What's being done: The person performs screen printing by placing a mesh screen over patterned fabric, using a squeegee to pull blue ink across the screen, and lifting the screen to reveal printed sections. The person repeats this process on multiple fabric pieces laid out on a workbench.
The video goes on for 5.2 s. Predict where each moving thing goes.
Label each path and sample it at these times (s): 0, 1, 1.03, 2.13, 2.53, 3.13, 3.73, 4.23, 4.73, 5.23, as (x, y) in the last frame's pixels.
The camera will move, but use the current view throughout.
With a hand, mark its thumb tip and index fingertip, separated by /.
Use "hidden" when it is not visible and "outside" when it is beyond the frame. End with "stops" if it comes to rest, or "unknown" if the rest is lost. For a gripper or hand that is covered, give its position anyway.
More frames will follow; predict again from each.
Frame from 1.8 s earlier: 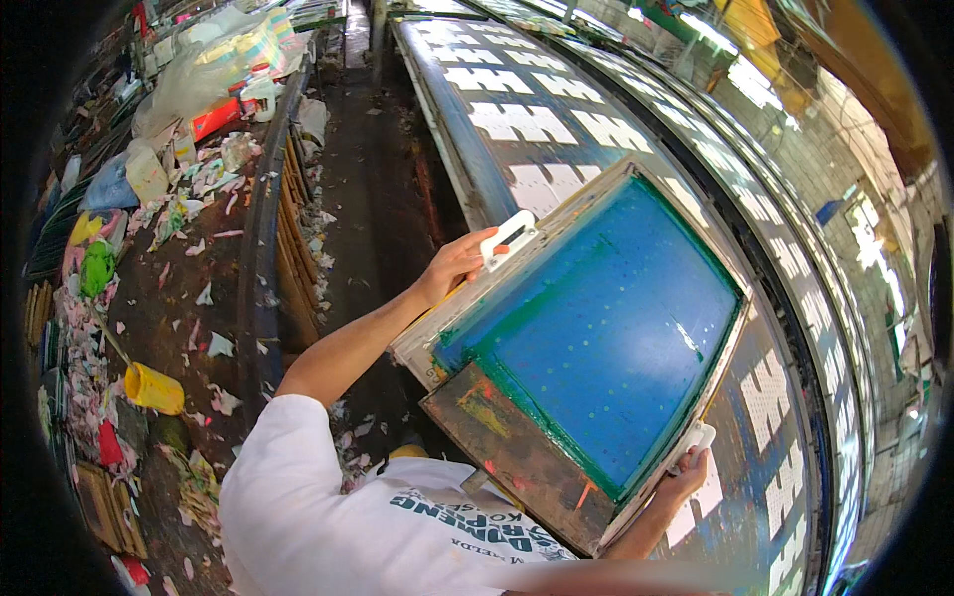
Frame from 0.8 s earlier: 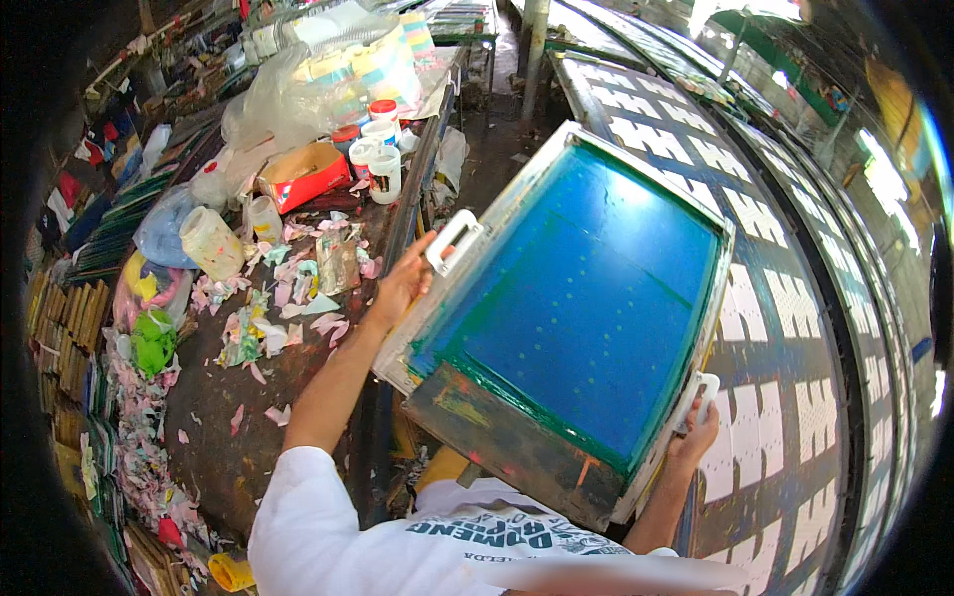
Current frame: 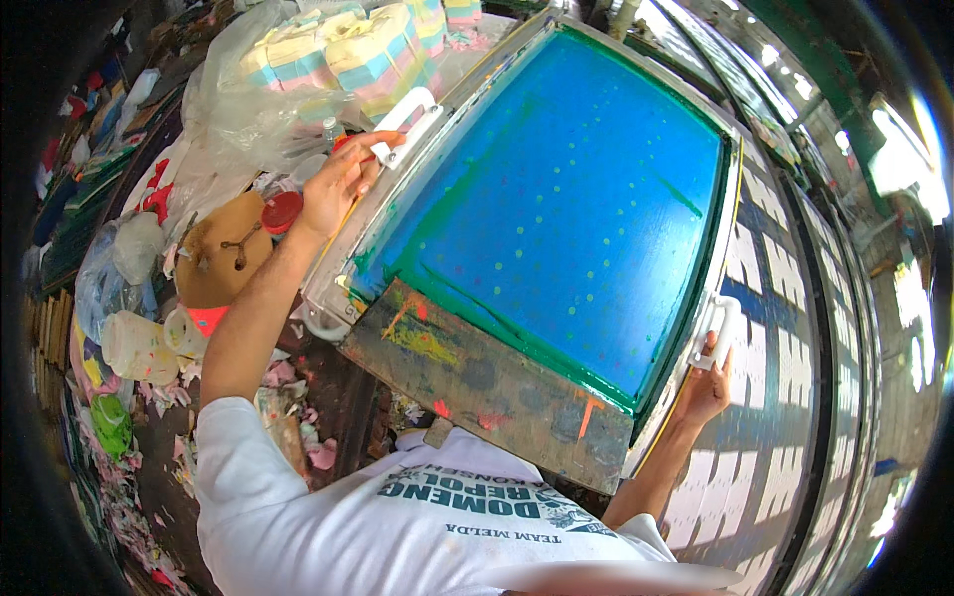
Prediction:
blue mesh printing screen with white handles: (552, 238) (567, 68) (568, 65) (550, 5) outside outside outside outside (679, 29) (708, 49)
wide paint-stained wooden squeegee: (489, 381) (570, 122) (570, 119) (558, 29) (555, 16) (560, 5) outside (619, 10) (660, 28) (687, 45)
left hand: (353, 150)/(394, 135) (491, 45)/(494, 49) (495, 42)/(498, 47) outside/(494, 2) outside outside outside outside (642, 1)/(646, 6) (678, 20)/(682, 26)
right hand: (715, 368)/(725, 331) (666, 118)/(668, 115) (666, 114)/(667, 111) (602, 29)/(605, 28) (590, 15)/(593, 14) outside outside (650, 21)/(654, 22) (692, 48)/(701, 54) (717, 66)/(725, 74)

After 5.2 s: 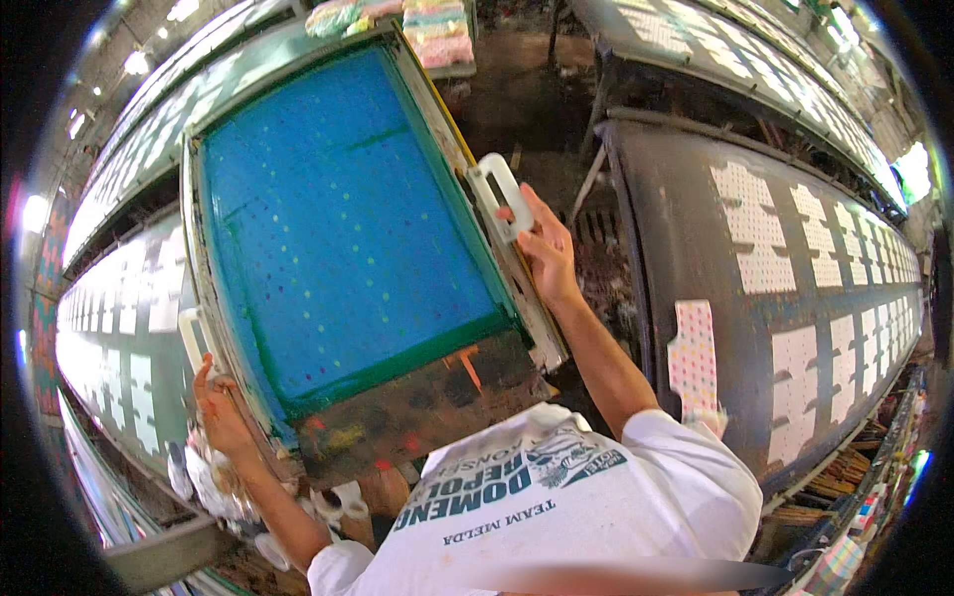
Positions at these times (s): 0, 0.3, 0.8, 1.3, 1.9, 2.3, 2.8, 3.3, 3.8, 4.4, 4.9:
blue mesh printing screen with white handles: (349, 250) (385, 157) (436, 50) (466, 14) outside outside outside outside outside outside outside
wide paint-stained wooden squeegee: (417, 402) (426, 295) (461, 128) (481, 61) (491, 24) (496, 1) outside outside outside outside outside
left hand: (201, 403)/(207, 363) (220, 274)/(234, 248) (292, 114)/(300, 108) (352, 38)/(355, 38) (385, 6)/(386, 11) outside outside outside outside outside outside
right hand: (519, 232)/(525, 185) (533, 154)/(543, 120) (541, 51)/(545, 39) (546, 19)/(553, 10) outside outside outside outside outside outside outside

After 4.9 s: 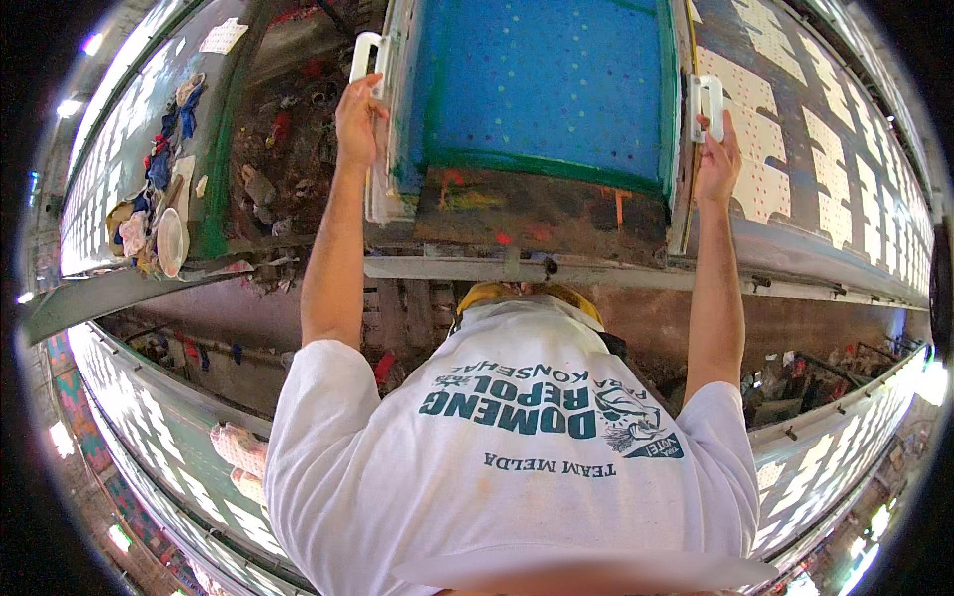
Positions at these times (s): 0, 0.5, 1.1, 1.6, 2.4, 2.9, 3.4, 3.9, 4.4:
wide paint-stained wooden squeegee: (540, 213) (553, 239) (547, 239) (547, 242) (586, 218) (586, 218) (586, 218) (586, 218) (542, 217)
left hand: (360, 87)/(374, 76) (385, 131)/(398, 123) (395, 129)/(406, 128) (379, 134)/(388, 132) (341, 129)/(347, 127) (344, 106)/(342, 102) (470, 45)/(460, 31) (573, 73)/(570, 56) (429, 58)/(417, 48)
right hand: (709, 132)/(722, 110) (699, 153)/(708, 130) (684, 149)/(683, 140) (697, 174)/(696, 163) (376, 291)/(357, 261) (388, 293)/(370, 275) (512, 250)/(509, 208) (648, 178)/(625, 157) (587, 265)/(576, 232)

